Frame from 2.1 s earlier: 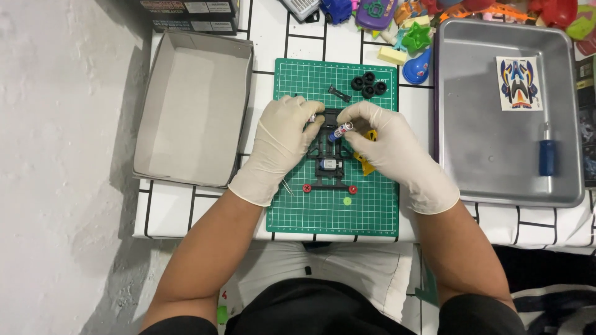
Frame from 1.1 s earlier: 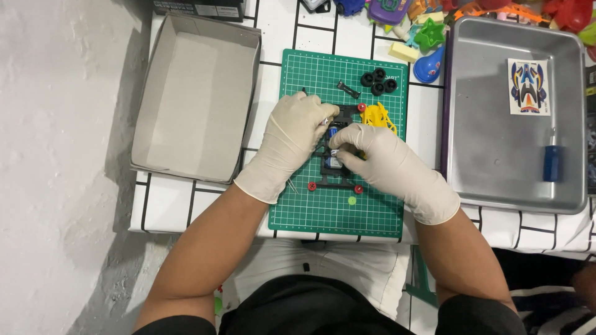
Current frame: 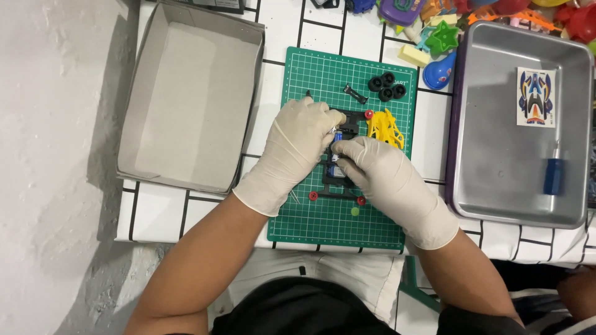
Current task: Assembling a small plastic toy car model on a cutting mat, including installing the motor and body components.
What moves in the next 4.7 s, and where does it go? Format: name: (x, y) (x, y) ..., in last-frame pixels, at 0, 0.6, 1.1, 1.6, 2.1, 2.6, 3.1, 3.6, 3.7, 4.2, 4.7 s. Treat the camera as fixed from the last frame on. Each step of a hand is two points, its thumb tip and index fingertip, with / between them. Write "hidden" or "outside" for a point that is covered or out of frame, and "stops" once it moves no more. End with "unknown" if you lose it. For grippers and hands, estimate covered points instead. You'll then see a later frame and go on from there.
blue and white AA battery: (332, 131) (334, 131) (334, 130) (334, 130) (331, 131) (340, 125) (376, 121) (354, 143) (353, 144) (345, 150) (344, 150)
left hand: (345, 135)/(339, 123) (348, 135)/(340, 120) (346, 132)/(338, 125) (343, 133)/(339, 119) (344, 132)/(339, 118) (357, 128)/(370, 93) (358, 130)/(367, 83) (341, 147)/(348, 120) stops
right hand: (344, 163)/(333, 152) (343, 165)/(335, 153) (339, 167)/(338, 160) (337, 162)/(335, 156) (342, 163)/(337, 160) (359, 140)/(358, 124) (371, 135)/(380, 99) (354, 146)/(354, 127) (353, 147)/(352, 129) (353, 144)/(349, 130) (349, 147)/(349, 132)

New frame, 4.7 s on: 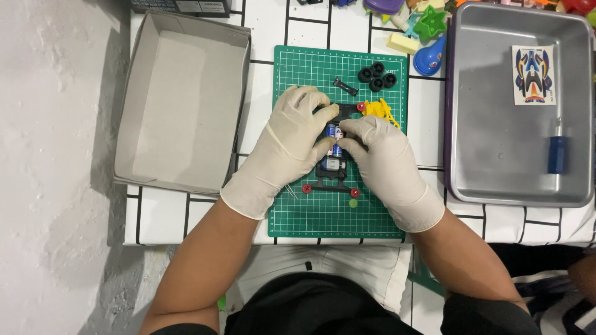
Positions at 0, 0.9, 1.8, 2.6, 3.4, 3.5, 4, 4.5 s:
blue and white AA battery: (331, 137) (331, 137) (331, 137) (332, 139) (376, 114) (415, 102) (513, 104) hidden
blue and white AA battery: (338, 142) (338, 142) (370, 132) hidden (393, 129) (427, 132) (503, 131) (530, 148)
left hand: (335, 138)/(338, 112) (335, 139)/(338, 111) (328, 133)/(339, 111) (325, 131)/(335, 115) (320, 119)/(339, 104) (319, 112)/(338, 98) (320, 107)/(340, 97) (321, 106)/(340, 100)
right hand: (342, 139)/(341, 125) (350, 134)/(344, 127) (372, 127)/(355, 115) (333, 149)/(345, 157) (379, 127)/(378, 130) (405, 113)/(411, 113) (533, 91)/(518, 76) (527, 159)/(508, 142)

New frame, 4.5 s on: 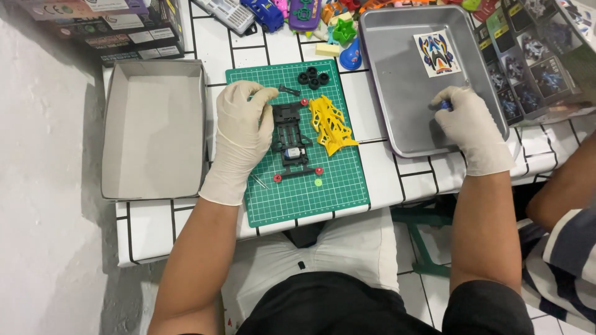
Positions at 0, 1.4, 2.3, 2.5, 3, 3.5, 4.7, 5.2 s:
blue and white AA battery: (445, 105) hidden (463, 120) stops
black toy car chassis with motor and red rollers: (292, 140) (292, 140) (292, 140) (292, 140) (291, 142) (285, 145) (273, 149) (277, 146)
left hand: (262, 101)/(275, 92) (265, 106)/(271, 98) (270, 105)/(267, 90) (266, 104)/(265, 88) (286, 123)/(291, 113) (284, 129)/(284, 113) (274, 140)/(274, 134) (272, 136)/(267, 134)
right hand: (448, 116)/(432, 107) (461, 113)/(456, 106) (329, 183)/(331, 177) (319, 184)/(325, 176) (311, 181)/(313, 163) (305, 178)/(305, 167) (317, 155)/(317, 147) (313, 157)/(310, 148)

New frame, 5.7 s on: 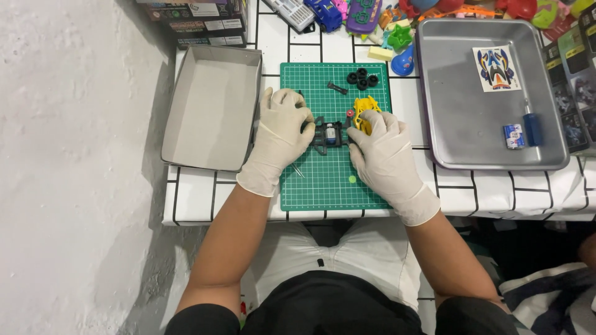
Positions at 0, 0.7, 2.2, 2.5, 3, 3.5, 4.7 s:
thin metal axle: (299, 171) (299, 171) (316, 178) (321, 182) (337, 181) (339, 178) (327, 95)
black toy wheel: (362, 85) (362, 85) (362, 85) (362, 85) (362, 85) (362, 85) (352, 92)
left hand: (312, 126)/(309, 125) (301, 92)/(300, 94) (308, 189)/(308, 174) (310, 189)/(308, 174) (335, 174)/(330, 169) (341, 173)/(331, 170) (321, 92)/(325, 92)
right hand: (353, 146)/(351, 135) (306, 176)/(312, 177) (331, 187)/(335, 192) (337, 187)/(341, 192) (348, 182)/(349, 186) (349, 178)/(350, 179) (354, 100)/(345, 73)

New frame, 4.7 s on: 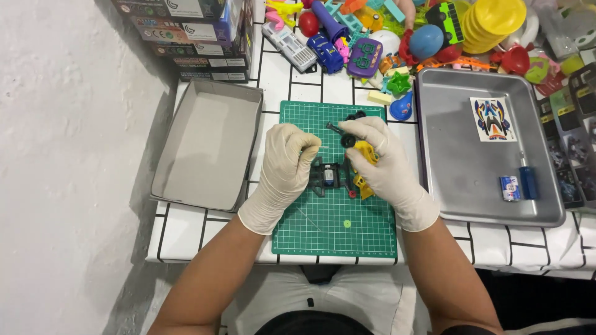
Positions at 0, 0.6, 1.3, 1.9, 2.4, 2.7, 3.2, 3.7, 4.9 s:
thin metal axle: (322, 147) (328, 150) (327, 151) (327, 152) (326, 148) (359, 127) (377, 113) (378, 114) (341, 209)
black toy wheel: (348, 140) (339, 151) (338, 152) (337, 154) (343, 147) (376, 130) (398, 127) (400, 131) (346, 226)
left hand: (316, 143)/(320, 142) (323, 149)/(325, 147) (324, 147)/(323, 149) (327, 146)/(319, 151) (328, 150)/(328, 134) (323, 154)/(321, 133) (345, 224)/(338, 225) (342, 228)/(341, 236) (330, 164)/(330, 169)
right hand: (350, 149)/(342, 124) (335, 158)/(331, 139) (339, 158)/(330, 138) (338, 160)/(329, 140) (342, 153)/(336, 133) (374, 136)/(368, 122) (395, 130)/(392, 114) (395, 135)/(398, 117) (347, 224)/(349, 217)

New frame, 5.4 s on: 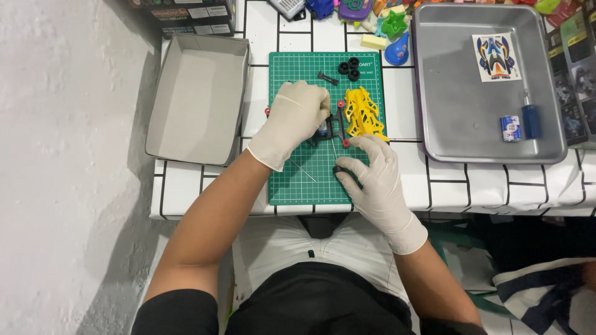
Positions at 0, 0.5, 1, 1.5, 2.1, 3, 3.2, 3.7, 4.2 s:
black toy car chassis with motor and red rollers: (312, 128) (312, 128) (311, 127) (311, 127) (311, 129) (310, 131) (309, 131) (304, 130) (306, 111)
small green gear: hidden hidden hidden hidden hidden hidden hidden (319, 106) (301, 82)
thin metal axle: (333, 152) (333, 151) (332, 150) (331, 147) (329, 137) (330, 132) (330, 130) (329, 123) (323, 89)
black toy wheel: (338, 170) (338, 171) (337, 170) (334, 164) (330, 154) (332, 150) (333, 149) (339, 136) (340, 92)
left hand: (320, 111)/(321, 117) (322, 110)/(318, 119) (321, 110)/(318, 119) (322, 111)/(320, 120) (323, 109)/(320, 119) (324, 112)/(324, 116) (321, 115)/(326, 115) (316, 103)/(321, 98) (304, 80)/(302, 74)
right hand: (339, 170)/(340, 162) (339, 168)/(340, 162) (339, 168)/(338, 162) (336, 163)/(337, 157) (335, 151)/(335, 147) (337, 149)/(337, 144) (337, 148)/(339, 142) (343, 136)/(344, 130) (345, 91)/(336, 79)

